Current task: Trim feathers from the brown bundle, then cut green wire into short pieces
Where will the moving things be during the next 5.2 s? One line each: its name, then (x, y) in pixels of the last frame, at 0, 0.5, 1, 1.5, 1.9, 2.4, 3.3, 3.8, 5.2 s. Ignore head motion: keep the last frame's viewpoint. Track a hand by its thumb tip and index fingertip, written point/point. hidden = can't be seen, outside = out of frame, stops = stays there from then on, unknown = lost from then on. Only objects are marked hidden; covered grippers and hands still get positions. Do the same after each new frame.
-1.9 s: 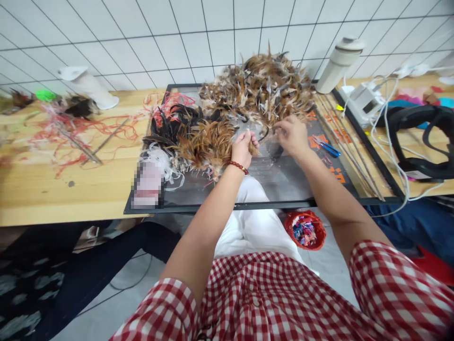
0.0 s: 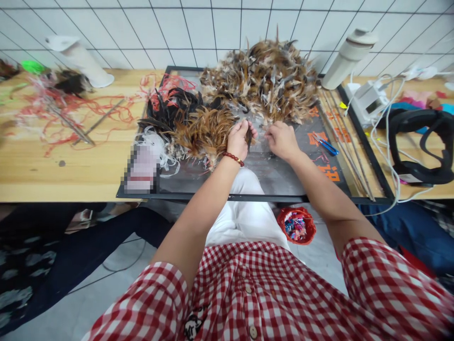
small bunch of brown feathers: (249, 136) (253, 136) (257, 135) (255, 137) (257, 137) (258, 139) (253, 139) (257, 136) (254, 135)
left hand: (246, 112)/(250, 122) (259, 119)/(258, 124) (261, 121)/(260, 124) (259, 125)/(259, 129) (264, 123)/(261, 131) (265, 126)/(264, 133) (257, 116)/(257, 124) (262, 121)/(261, 124) (255, 119)/(255, 120)
right hand: (266, 136)/(264, 138) (263, 122)/(267, 132) (258, 123)/(263, 134) (255, 128)/(262, 129) (260, 127)/(262, 128) (263, 126)/(264, 126) (268, 137)/(266, 136) (261, 127)/(264, 134) (254, 125)/(257, 132)

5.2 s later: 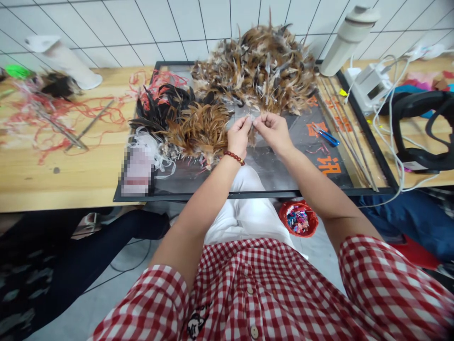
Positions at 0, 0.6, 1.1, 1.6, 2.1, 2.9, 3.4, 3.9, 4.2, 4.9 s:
left hand: (250, 112)/(251, 114) (248, 113)/(250, 118) (241, 107)/(246, 115) (242, 109)/(246, 117) (244, 109)/(247, 118) (256, 116)/(255, 119) (245, 110)/(248, 118) (248, 110)/(249, 119) (255, 115)/(254, 122) (260, 118)/(258, 125)
right hand: (249, 119)/(254, 127) (250, 131)/(246, 132) (265, 115)/(264, 118) (266, 122)/(267, 121) (260, 127)/(262, 127) (254, 127)/(257, 130) (270, 123)/(269, 121) (268, 133)/(267, 136) (254, 124)/(261, 131) (256, 121)/(260, 120)

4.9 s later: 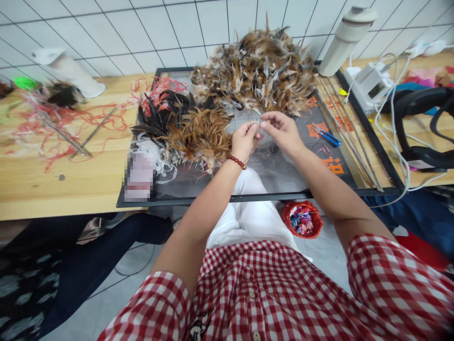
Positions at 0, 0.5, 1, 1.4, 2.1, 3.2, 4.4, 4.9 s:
left hand: (259, 120)/(258, 127) (274, 129)/(269, 137) (271, 126)/(267, 135) (263, 121)/(261, 130) (261, 119)/(260, 128) (257, 118)/(257, 125) (256, 117)/(256, 127) (266, 124)/(264, 132)
right hand: (256, 124)/(259, 123) (265, 128)/(267, 131) (268, 115)/(271, 123) (294, 113)/(294, 112) (283, 124)/(278, 125) (262, 127)/(264, 129) (273, 139)/(267, 138) (266, 135)/(262, 138)

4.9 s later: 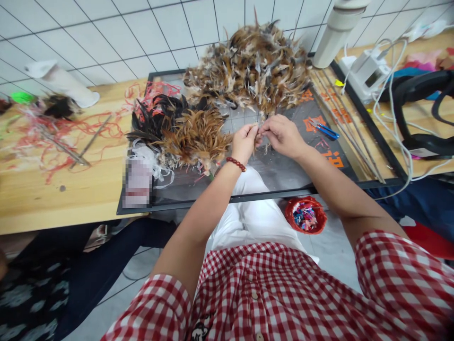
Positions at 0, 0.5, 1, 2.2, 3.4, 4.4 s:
small bunch of brown feathers: (256, 140) (261, 140) (261, 144) (256, 137) (261, 138) (270, 132)
left hand: (261, 121)/(259, 130) (268, 126)/(264, 135) (275, 130)/(266, 140) (258, 119)/(259, 123) (266, 122)/(265, 131) (246, 114)/(251, 122)
right hand: (262, 133)/(258, 136) (260, 127)/(264, 127) (266, 131)/(264, 134) (258, 126)/(264, 130) (261, 125)/(265, 127) (277, 110)/(276, 119)

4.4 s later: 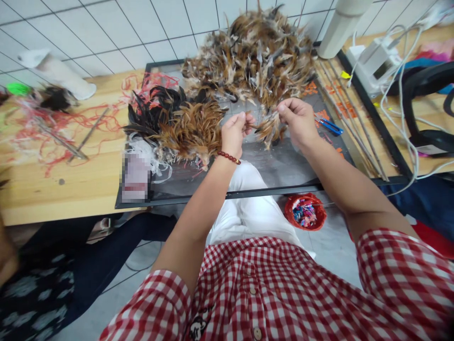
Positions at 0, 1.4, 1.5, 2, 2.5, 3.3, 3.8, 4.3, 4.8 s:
small bunch of brown feathers: (270, 127) (271, 142) (262, 137) (255, 139) (263, 139) (242, 130) (251, 129) (251, 129) (246, 131)
left hand: (246, 107)/(251, 116) (262, 110)/(263, 117) (266, 109)/(267, 124) (264, 115)/(262, 127) (274, 119)/(269, 131) (243, 105)/(246, 115) (259, 113)/(259, 123) (257, 113)/(258, 123) (252, 109)/(251, 121)
right hand: (278, 103)/(277, 113) (280, 119)/(278, 122) (270, 120)/(270, 123) (269, 111)/(266, 112) (261, 119)/(267, 124) (254, 122)/(256, 125) (253, 121)/(256, 124) (262, 112)/(263, 111) (279, 114)/(279, 119)

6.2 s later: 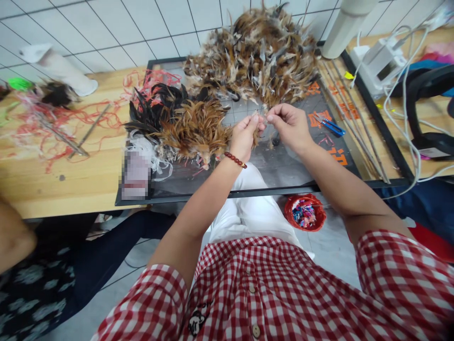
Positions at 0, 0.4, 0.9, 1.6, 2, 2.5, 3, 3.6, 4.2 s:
small bunch of brown feathers: (256, 134) (260, 133) (265, 137) (252, 138) (251, 134) (260, 131) stops
single brown feather: hidden hidden hidden (283, 132) (262, 128) hidden hidden hidden hidden
left hand: (259, 108)/(262, 120) (270, 115)/(266, 129) (276, 116)/(272, 130) (253, 108)/(253, 122) (252, 107)/(254, 121) (264, 120)/(264, 127) (270, 121)/(267, 132) (271, 120)/(268, 130) (268, 123)/(268, 130)
right hand: (264, 115)/(266, 121) (263, 116)/(265, 122) (267, 116)/(269, 123) (293, 126)/(291, 124) (278, 121)/(271, 124) (263, 125)/(264, 114) (267, 124)/(263, 110) (265, 123)/(265, 121) (262, 127)/(266, 122)

